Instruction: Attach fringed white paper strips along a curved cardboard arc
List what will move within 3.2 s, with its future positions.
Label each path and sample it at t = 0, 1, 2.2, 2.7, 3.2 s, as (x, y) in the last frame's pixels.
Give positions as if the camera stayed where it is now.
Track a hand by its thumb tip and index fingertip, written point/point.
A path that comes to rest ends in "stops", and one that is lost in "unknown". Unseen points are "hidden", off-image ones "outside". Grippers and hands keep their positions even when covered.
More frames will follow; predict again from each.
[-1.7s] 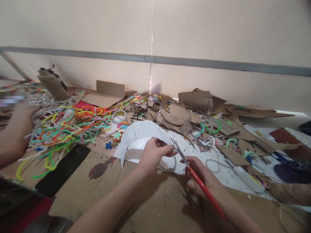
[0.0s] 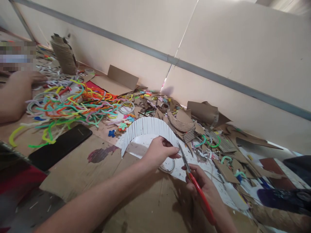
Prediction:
white fringed cardboard arc: (147, 126) (146, 126) (147, 126) (158, 130) (165, 132)
red and yellow scissors: (191, 177) (192, 178) (195, 168) (210, 164) (188, 171)
left hand: (180, 150)/(177, 149) (179, 152)/(178, 151) (180, 149)/(175, 149) (195, 151)/(189, 157) (192, 145)/(184, 150)
right hand: (184, 180)/(183, 169) (186, 179)/(182, 170) (187, 169)/(188, 161) (201, 166)/(204, 154) (193, 171)/(188, 162)

